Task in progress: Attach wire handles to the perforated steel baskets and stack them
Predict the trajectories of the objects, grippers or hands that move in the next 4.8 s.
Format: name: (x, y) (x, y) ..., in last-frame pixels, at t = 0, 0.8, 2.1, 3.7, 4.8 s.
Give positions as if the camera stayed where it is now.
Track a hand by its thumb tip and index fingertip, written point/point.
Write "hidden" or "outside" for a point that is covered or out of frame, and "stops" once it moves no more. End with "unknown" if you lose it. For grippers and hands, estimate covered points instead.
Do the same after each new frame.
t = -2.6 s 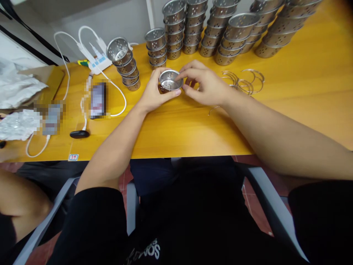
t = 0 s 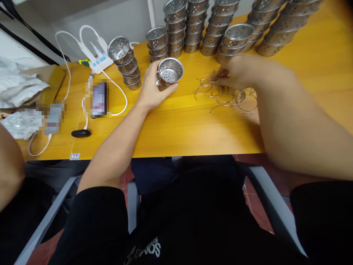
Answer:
curved wire handle: (210, 78) (209, 74) (194, 67) stops
right hand: (216, 83)/(216, 84) (219, 72)/(211, 71) (186, 72)/(194, 70) (190, 72)/(191, 72) (184, 69)/(187, 68)

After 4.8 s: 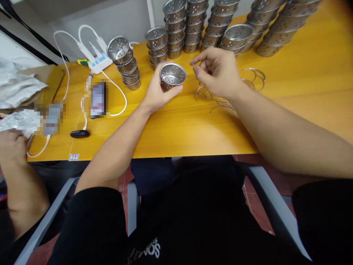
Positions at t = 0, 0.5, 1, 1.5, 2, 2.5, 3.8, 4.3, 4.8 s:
perforated steel basket: (173, 77) (177, 80) (180, 82) (183, 86) (176, 84) (177, 84) (175, 79) (173, 77) (168, 76)
curved wire handle: (194, 64) (191, 70) (187, 73) (188, 76) (184, 79) (183, 79) (181, 76) (180, 74) hidden
left hand: (180, 90)/(172, 65) (184, 97)/(176, 71) (191, 96)/(179, 72) (191, 105)/(183, 76) (184, 97)/(181, 78) (185, 99)/(180, 79) (185, 91)/(174, 66) (184, 88)/(173, 61) unknown
right hand: (184, 69)/(187, 68) (177, 75)/(183, 75) (174, 79)/(182, 71) (176, 81)/(182, 77) (180, 90)/(187, 84) (175, 88)/(187, 81) (178, 95)/(171, 86) (179, 91)/(172, 80) (184, 79)/(182, 65)

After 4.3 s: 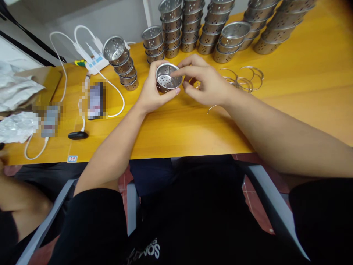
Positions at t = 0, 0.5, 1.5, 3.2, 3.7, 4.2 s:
perforated steel basket: (155, 78) (155, 78) (155, 78) (155, 83) (151, 82) (145, 79)
perforated steel basket: (168, 78) (163, 76) (157, 74) (155, 74) (150, 72) (144, 69)
perforated steel basket: (235, 35) (235, 35) (235, 35) hidden (186, 58) (190, 59)
right hand: (174, 92)/(168, 80) (179, 80)/(178, 66) (176, 82)/(176, 78) unknown

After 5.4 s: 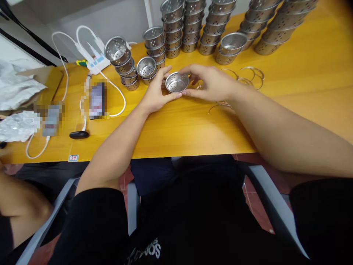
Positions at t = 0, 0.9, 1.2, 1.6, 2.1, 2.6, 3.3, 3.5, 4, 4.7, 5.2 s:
perforated steel basket: (177, 83) (174, 83) (174, 83) (173, 82) (169, 83) (170, 79) (176, 83) (177, 83) (178, 85) (175, 84) (172, 81)
curved wire handle: hidden (200, 85) (196, 83) (196, 77) (199, 67) (192, 68) (185, 73) (184, 73) (183, 75) (180, 79) (178, 80)
left hand: (180, 99)/(172, 68) (178, 98)/(172, 72) (179, 98)/(173, 72) (179, 97)/(172, 70) (178, 95)/(168, 74) (176, 89)/(170, 64) (180, 97)/(174, 72) (181, 100)/(174, 73) (184, 100)/(177, 75) (180, 98)/(176, 78) (178, 92)/(172, 73)
right hand: (180, 96)/(175, 78) (209, 86)/(206, 84) (205, 87)/(202, 86) (199, 82)/(202, 78) (198, 73)/(196, 70) (185, 75)/(191, 72) (173, 77)/(182, 78) (173, 78)/(183, 76) (172, 76)/(178, 76) (172, 88)/(184, 82) (175, 82)/(180, 74)

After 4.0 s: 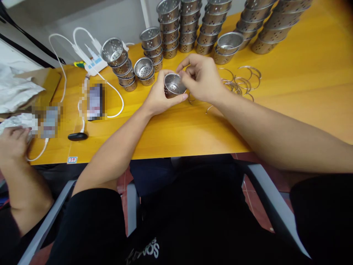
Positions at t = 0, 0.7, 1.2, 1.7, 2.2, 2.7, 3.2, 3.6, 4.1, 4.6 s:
perforated steel basket: (147, 80) (147, 80) (147, 80) (147, 80) (147, 80) (154, 83) (161, 86) (167, 88) (167, 88) (167, 91)
perforated steel basket: (144, 70) (144, 70) (144, 70) (144, 70) (144, 70) (144, 70) (146, 69) (166, 80) (166, 81) (167, 84)
perforated steel basket: (175, 85) (172, 84) (169, 81) (167, 81) (168, 82) (181, 58) (182, 60) (183, 56) (173, 65) (170, 74)
curved wire handle: (179, 76) (176, 80) (174, 81) (173, 80) hidden hidden hidden hidden hidden hidden
left hand: (181, 100)/(174, 75) (177, 99)/(173, 78) (175, 93)/(169, 73) (174, 95)/(167, 72) (176, 97)/(168, 72) (168, 84)/(156, 60) (164, 91)/(160, 80) (172, 86)/(167, 71) (172, 89)/(165, 66) (174, 91)/(168, 70)
right hand: (168, 77)/(174, 76) (168, 89)/(180, 83) (171, 83)/(176, 75) (172, 92)/(171, 86) (172, 98)/(167, 91) (177, 79)/(184, 72) (178, 77)/(184, 72) (177, 76)/(185, 70) (169, 86)/(175, 76) (167, 90)/(169, 79)

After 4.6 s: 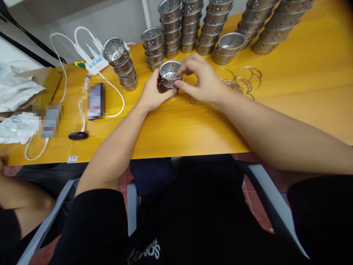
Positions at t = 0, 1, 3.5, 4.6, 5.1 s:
perforated steel basket: (169, 91) (146, 80) stops
perforated steel basket: (169, 84) (146, 73) stops
perforated steel basket: (171, 74) (145, 62) stops
perforated steel basket: (231, 43) (231, 43) (195, 52) (173, 84) (168, 81)
left hand: (175, 91)/(170, 69) (166, 77)/(158, 58) (176, 98)/(172, 71) (181, 97)/(173, 76) (179, 90)/(171, 70)
right hand: (169, 90)/(171, 78) (170, 92)/(173, 62) (195, 70)/(200, 64) (221, 84)/(224, 81) (223, 82)/(222, 77)

